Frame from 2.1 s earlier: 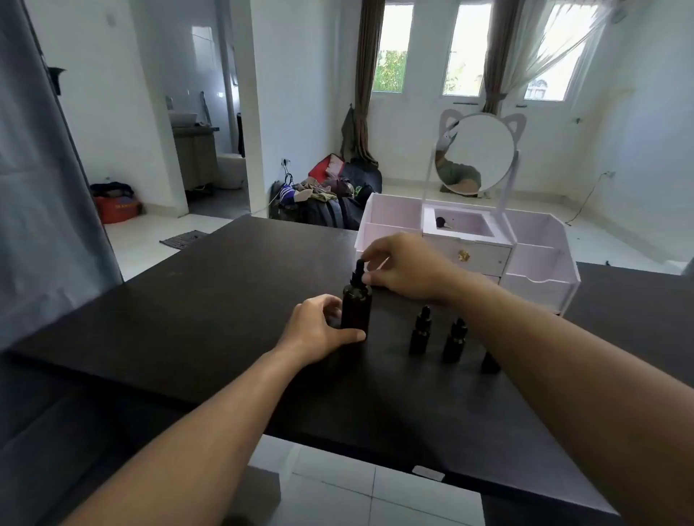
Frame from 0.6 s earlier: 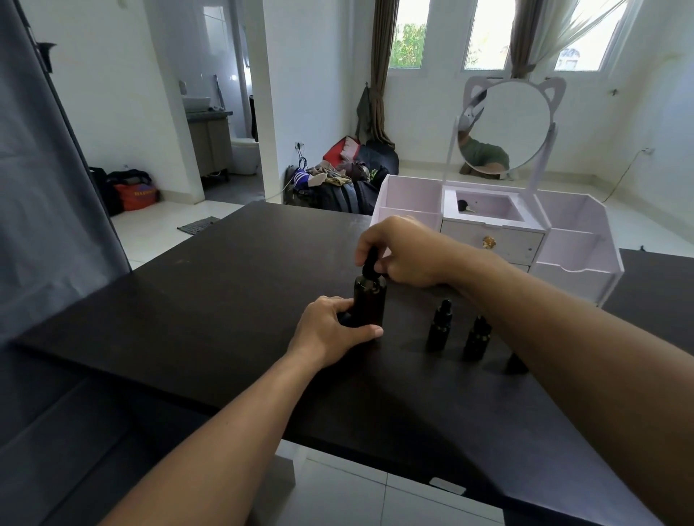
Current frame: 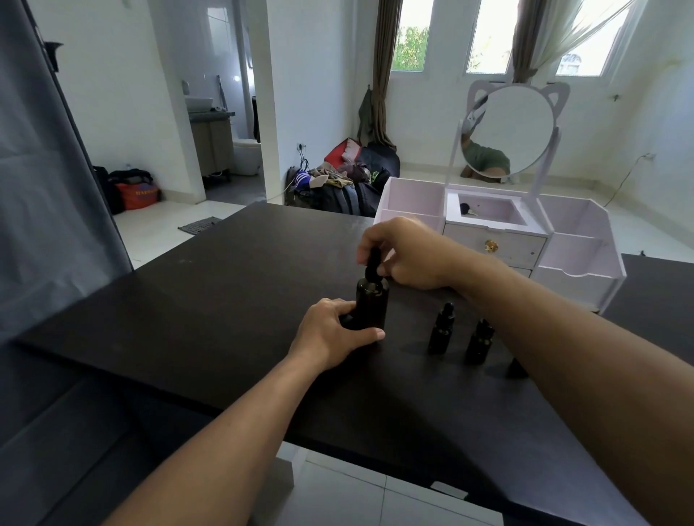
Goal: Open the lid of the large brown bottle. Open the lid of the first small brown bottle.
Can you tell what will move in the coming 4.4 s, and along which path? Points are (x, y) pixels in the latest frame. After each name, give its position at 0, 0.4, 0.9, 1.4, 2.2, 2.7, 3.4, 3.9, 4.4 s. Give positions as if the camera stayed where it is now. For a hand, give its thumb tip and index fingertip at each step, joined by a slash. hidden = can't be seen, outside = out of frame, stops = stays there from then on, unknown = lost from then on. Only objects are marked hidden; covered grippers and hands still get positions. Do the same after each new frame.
small brown glass bottle: (439, 339) (439, 339) (439, 339) (439, 339) (439, 340) (408, 344) (394, 351) stops
small black dropper cap with glass pipette: (447, 314) (447, 314) (447, 314) (447, 314) (445, 316) (413, 323) (398, 330) stops
left hand: (385, 332)/(366, 311) (384, 333)/(366, 312) (385, 332)/(366, 309) (384, 331)/(362, 304) (406, 348)/(389, 353) (414, 366)/(392, 339) (408, 362)/(386, 352) (411, 365)/(386, 351) (412, 364)/(388, 346)
right hand: (384, 269)/(360, 264) (358, 268)/(365, 259) (393, 259)/(358, 251) (386, 267)/(350, 240) (451, 313)/(437, 304) (414, 323)/(401, 315) (405, 331)/(383, 333) stops

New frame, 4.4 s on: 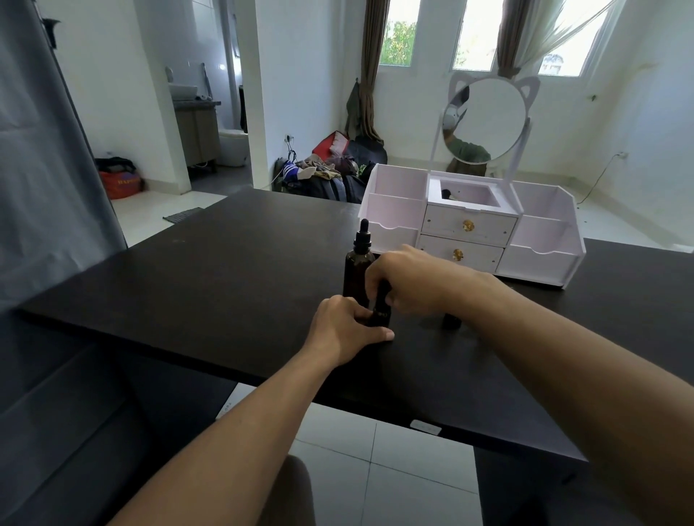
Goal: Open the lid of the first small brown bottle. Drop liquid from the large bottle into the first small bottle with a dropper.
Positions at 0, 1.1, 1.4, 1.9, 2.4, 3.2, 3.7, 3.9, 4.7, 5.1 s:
large black dropper cap with glass pipette: (362, 237) (362, 237) (362, 237) (362, 237) (362, 237) (360, 239) (362, 239) (361, 239) (387, 178) (385, 234)
small black dropper cap with glass pipette: (383, 293) (414, 253) (402, 281) (389, 299) (387, 304) stops
left hand: (394, 327)/(373, 314) (392, 328)/(373, 306) (390, 327)/(376, 315) (381, 330)/(367, 312) (382, 332)/(368, 314) (380, 327)/(365, 314) stops
right hand: (389, 294)/(369, 296) (419, 251)/(405, 249) (404, 282)/(397, 274) (383, 302)/(387, 291) (397, 289)/(391, 276) (356, 217)/(351, 224) (357, 214)/(353, 220) (356, 215)/(353, 220) (386, 143)/(377, 154) (384, 206)/(374, 214)

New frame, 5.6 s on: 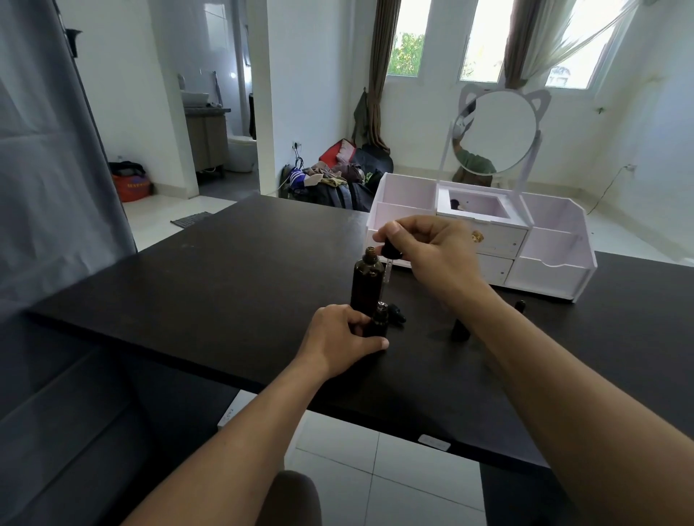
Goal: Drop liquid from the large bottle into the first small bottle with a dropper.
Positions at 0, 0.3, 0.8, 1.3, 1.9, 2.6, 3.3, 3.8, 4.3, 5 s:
large black dropper cap with glass pipette: (390, 251) (397, 221) (384, 192) (375, 231) (374, 233) (375, 225) (393, 225) (389, 248) (388, 247) (392, 184)
right hand: (387, 226)/(378, 233) (395, 192)/(387, 201) (381, 162)/(372, 173) (372, 208)/(360, 218) (372, 211)/(362, 220) (373, 203)/(364, 210) (386, 196)/(385, 206) (380, 223)/(380, 233) (380, 221)/(378, 230) (388, 154)/(386, 162)

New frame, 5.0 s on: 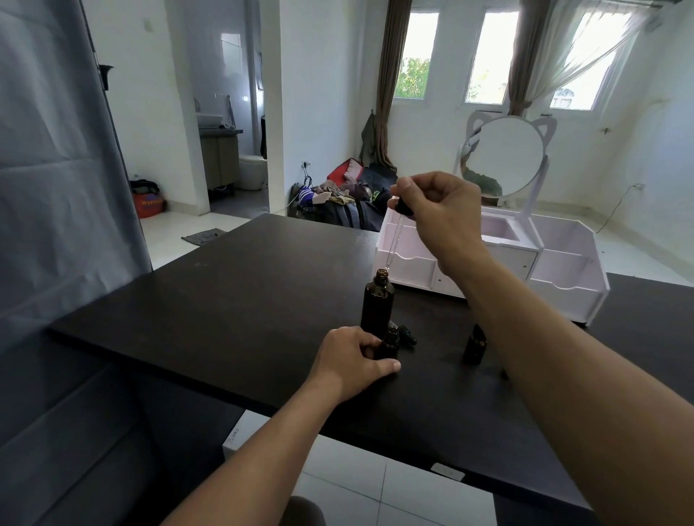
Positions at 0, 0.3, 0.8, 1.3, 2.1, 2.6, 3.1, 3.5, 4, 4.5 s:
large black dropper cap with glass pipette: (403, 208) (392, 226) (385, 260) (385, 259) (404, 208) (405, 258) (400, 277) (401, 272) (410, 240) (394, 225)
right hand: (400, 181)/(397, 188) (388, 200)/(384, 207) (383, 240)/(371, 249) (385, 239)/(374, 246) (404, 182)/(395, 189) (398, 232)/(396, 241) (393, 251)/(393, 261) (391, 248)/(391, 257) (408, 213)/(404, 220) (390, 199)/(385, 208)

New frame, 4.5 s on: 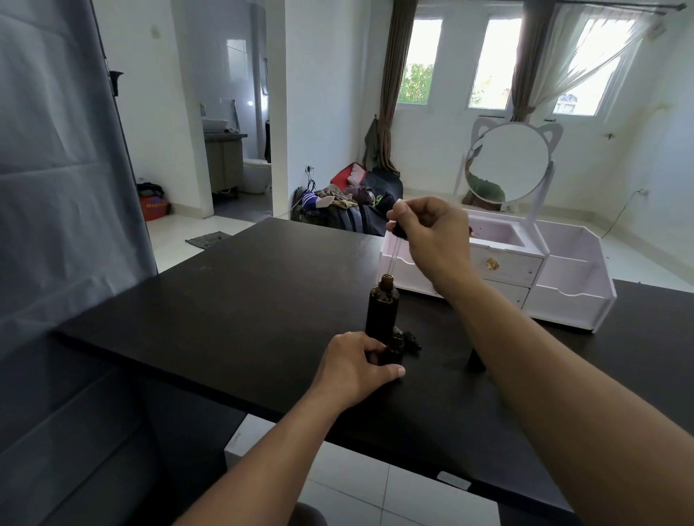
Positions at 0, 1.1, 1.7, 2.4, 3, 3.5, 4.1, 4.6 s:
large black dropper cap with glass pipette: (400, 231) (391, 259) (396, 243) (411, 264) (407, 277) (409, 276) (419, 219) (396, 241)
right hand: (396, 205)/(392, 214) (389, 239)/(381, 244) (395, 221)/(388, 226) (401, 236)/(405, 247) (397, 250)/(402, 263) (400, 248)/(404, 260) (419, 189)/(412, 197) (394, 217)/(384, 227)

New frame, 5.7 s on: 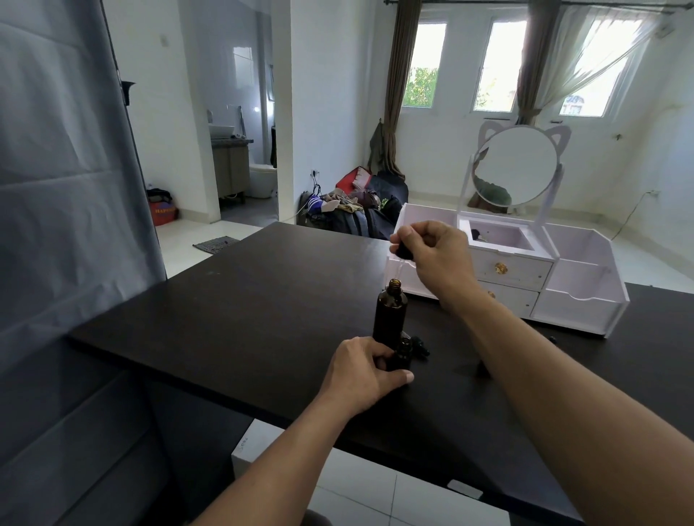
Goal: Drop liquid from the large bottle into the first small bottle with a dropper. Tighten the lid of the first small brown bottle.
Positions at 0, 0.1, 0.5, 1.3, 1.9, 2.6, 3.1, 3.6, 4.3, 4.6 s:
large black dropper cap with glass pipette: (404, 251) (413, 235) (427, 228) (419, 282) (417, 283) (424, 256) (413, 231) (395, 283) stops
small black dropper cap with glass pipette: (420, 348) (420, 348) (420, 348) (420, 348) (420, 348) (420, 348) (420, 348) (420, 348) (417, 342) (428, 332)
right hand: (403, 228)/(395, 236) (412, 212)/(403, 220) (426, 198)/(420, 206) (412, 257)/(414, 269) (407, 258)/(409, 267) (418, 228)/(417, 235) (409, 205)/(407, 212) (384, 260)/(386, 265) (412, 335)/(411, 323) (425, 335)/(425, 326)

